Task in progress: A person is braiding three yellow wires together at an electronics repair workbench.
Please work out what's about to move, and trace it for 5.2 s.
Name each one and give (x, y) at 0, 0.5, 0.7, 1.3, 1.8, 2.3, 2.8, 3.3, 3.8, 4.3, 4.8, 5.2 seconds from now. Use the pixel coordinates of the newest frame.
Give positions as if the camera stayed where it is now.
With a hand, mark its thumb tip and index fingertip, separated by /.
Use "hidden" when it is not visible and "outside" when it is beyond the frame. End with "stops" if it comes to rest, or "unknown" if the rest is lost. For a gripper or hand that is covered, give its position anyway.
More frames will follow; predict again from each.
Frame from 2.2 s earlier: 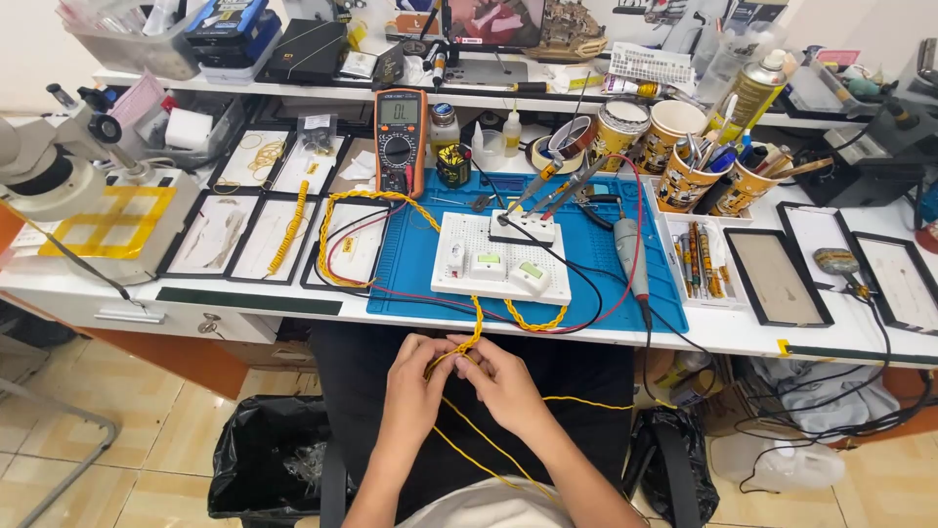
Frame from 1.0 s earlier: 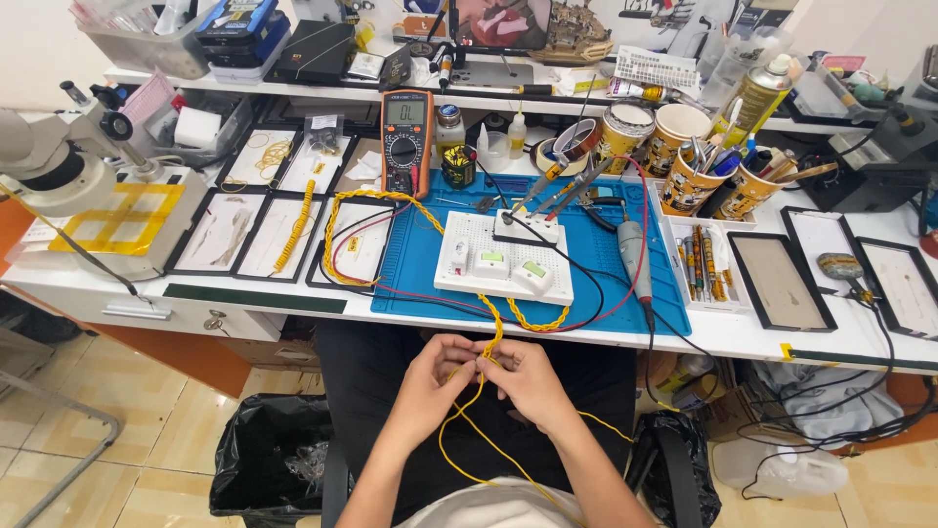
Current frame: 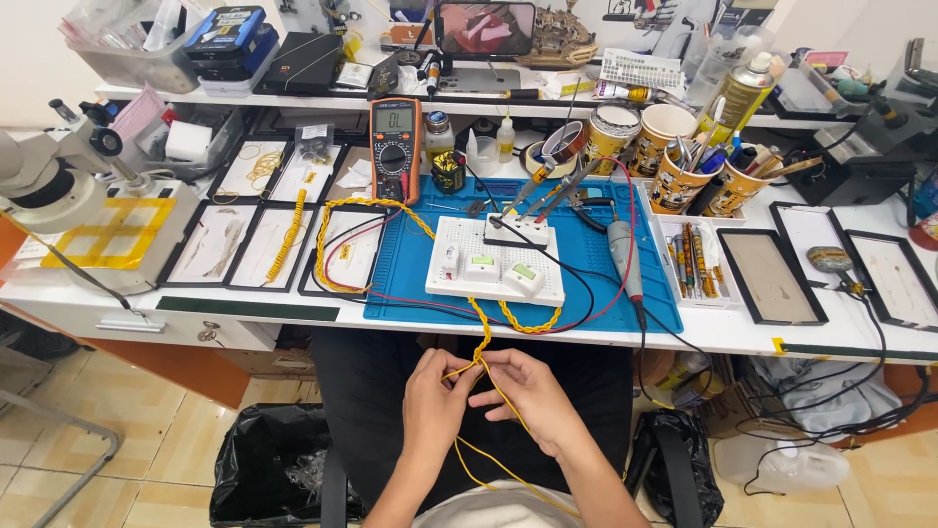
yellow wires being braided: (478, 358) (478, 365) (476, 364) (444, 346) (463, 355) (471, 367) (466, 362) (465, 365) (475, 368) (472, 369) (468, 362) (466, 364)
left hand: (476, 367)/(469, 376) (479, 372)/(488, 370) (483, 372)/(486, 375) (447, 352)/(445, 358) (469, 362)/(466, 368) (472, 374)/(478, 374) (458, 379)/(471, 355) (462, 377)/(468, 358) (472, 379)/(477, 366) (473, 386)/(478, 372) (467, 371)/(468, 364) (469, 374)/(471, 371)
right hand: (490, 368)/(476, 360) (477, 378)/(478, 364) (477, 378)/(482, 372) (720, 424)/(729, 441) (764, 422)/(767, 445) (474, 378)/(463, 364) (470, 364)/(462, 358) (467, 370)/(460, 356) (470, 390)/(462, 353) (479, 390)/(472, 365) (489, 378)/(474, 378) (478, 390)/(478, 382)

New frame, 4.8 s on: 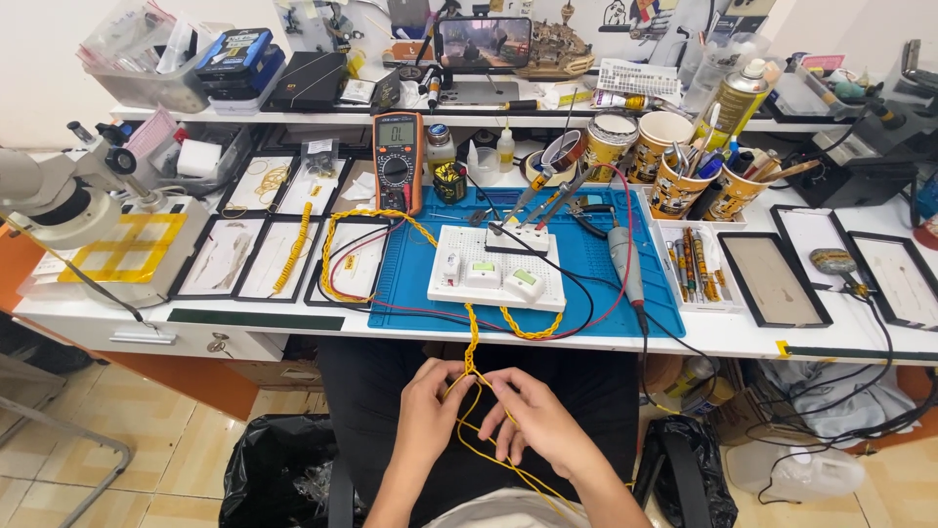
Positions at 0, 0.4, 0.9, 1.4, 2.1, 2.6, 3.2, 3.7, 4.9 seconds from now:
yellow wires being braided: (471, 368) (468, 371) (449, 365) (448, 364) (465, 368) (458, 367) (470, 368) (468, 372) (457, 371)
left hand: (469, 377)/(470, 371) (472, 381)/(473, 378) (454, 374)/(456, 369) (452, 370)/(455, 364) (469, 376)/(471, 372) (462, 377)/(463, 373) (475, 377)/(473, 389) (479, 380)/(476, 383) (459, 389)/(456, 346)
right hand: (490, 384)/(476, 384) (480, 396)/(481, 389) (565, 428)/(585, 425) (770, 433)/(812, 466) (651, 475)/(644, 452) (479, 390)/(471, 380) (487, 385)/(481, 392) (479, 395)/(479, 394) (456, 383)/(458, 379)

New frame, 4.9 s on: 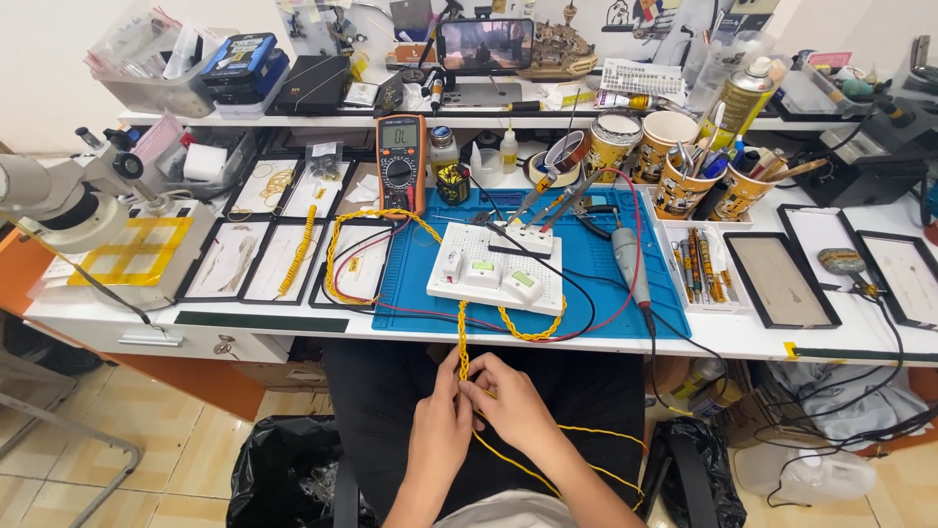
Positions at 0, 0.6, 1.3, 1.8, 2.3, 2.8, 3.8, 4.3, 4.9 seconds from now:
yellow wires being braided: (463, 374) (465, 376) (466, 380) (480, 373) (462, 383) (475, 385) (481, 381) (481, 382) (471, 384)
left hand: (465, 392)/(462, 349) (468, 387)/(446, 354) (471, 408)/(469, 390) (330, 439)/(329, 446) (435, 407)/(437, 382) (479, 402)/(480, 390) (483, 386)/(482, 389) (486, 391)/(486, 391) (472, 391)/(475, 380)
right hand: (462, 385)/(464, 381) (467, 381)/(465, 378) (461, 387)/(465, 386) (476, 376)/(476, 371) (459, 396)/(463, 391) (477, 394)/(472, 393) (492, 409)/(486, 400) (480, 415)/(482, 421) (527, 416)/(550, 388)

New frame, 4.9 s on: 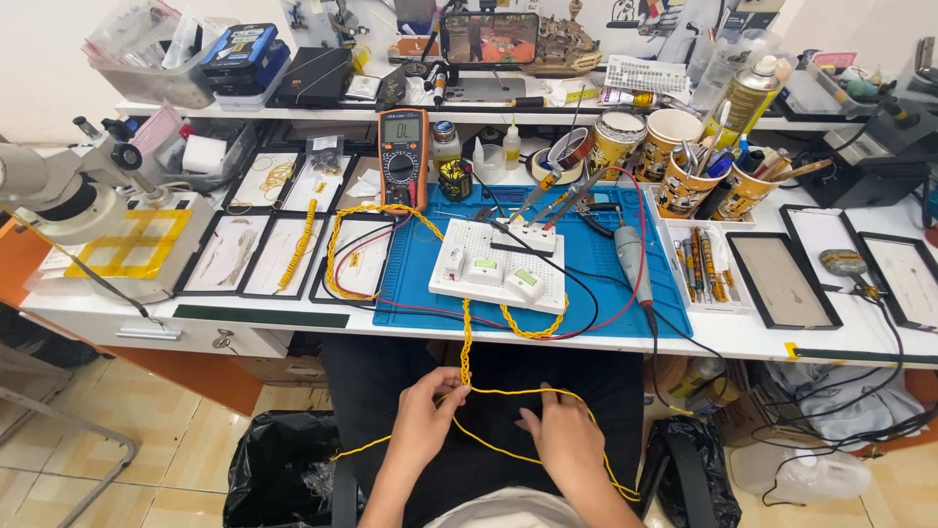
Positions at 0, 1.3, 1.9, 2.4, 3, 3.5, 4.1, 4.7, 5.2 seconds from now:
yellow wires being braided: (466, 381) (472, 384) (465, 384) (461, 381) (470, 381) (464, 386) (473, 383) (433, 367) (459, 382)
left hand: (466, 389)/(470, 377) (469, 401)/(475, 379) (454, 403)/(460, 376) (469, 410)/(460, 375) (439, 398)/(433, 356) (462, 394)/(461, 372) (470, 391)/(474, 384) (429, 373)/(432, 365) (455, 389)/(459, 382)
right hand: (522, 414)/(545, 386) (475, 400)/(474, 397) (466, 392)/(463, 393) (463, 389)/(459, 389) (461, 394)/(469, 386) (459, 412)/(459, 387) (474, 404)/(476, 382) (664, 450)/(670, 463) (513, 438)/(513, 404)

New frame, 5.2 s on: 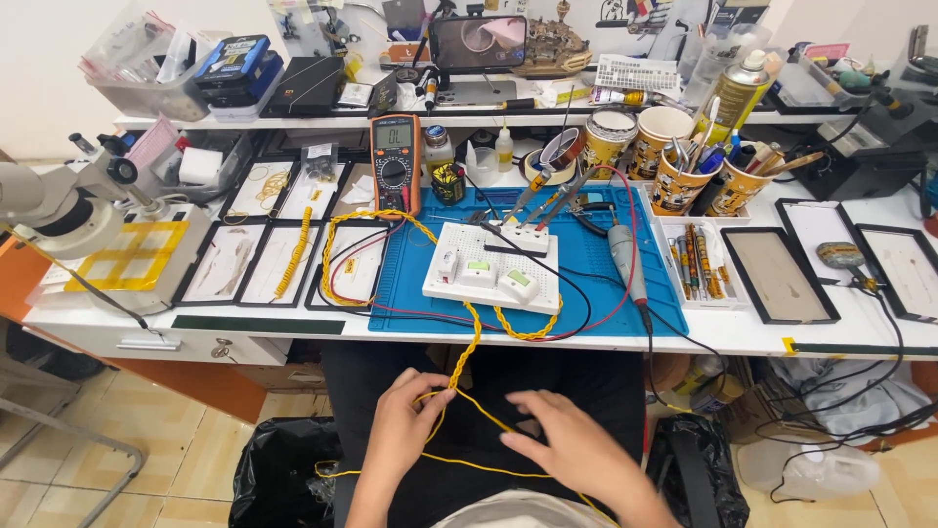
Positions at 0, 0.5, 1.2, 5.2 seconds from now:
yellow wires being braided: (453, 384) (465, 387) (492, 372) (490, 380)
left hand: (449, 392)/(454, 385) (456, 405)/(455, 391) (376, 431)/(378, 412) outside
right hand: (507, 439)/(508, 406) (452, 395)/(457, 411) (483, 378)/(485, 393) (481, 386)/(487, 403)

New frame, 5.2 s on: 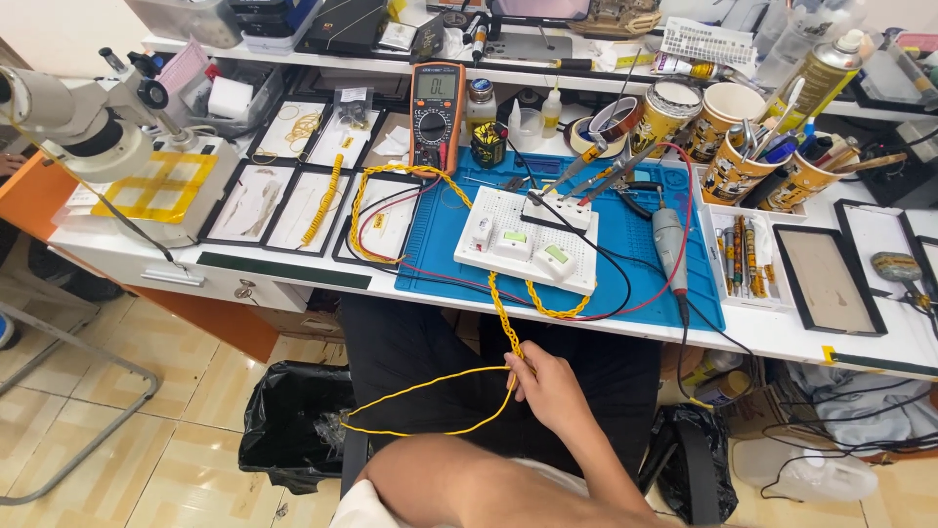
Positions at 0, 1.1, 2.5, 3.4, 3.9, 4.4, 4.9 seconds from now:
yellow wires being braided: (517, 353) (505, 354) (502, 362) (446, 345) (473, 369) (469, 362) (473, 349)
left hand: outside (506, 379)/(492, 375) (517, 371)/(507, 378) (450, 352)/(446, 357) (477, 379)/(472, 378) (471, 373)/(472, 361) (486, 401)/(471, 357)
right hand: (508, 358)/(513, 375) (500, 362)/(514, 378) (509, 373)/(522, 390) (754, 469)/(744, 472) (518, 394)/(512, 365) (466, 371)/(451, 362) (471, 355)/(467, 357)

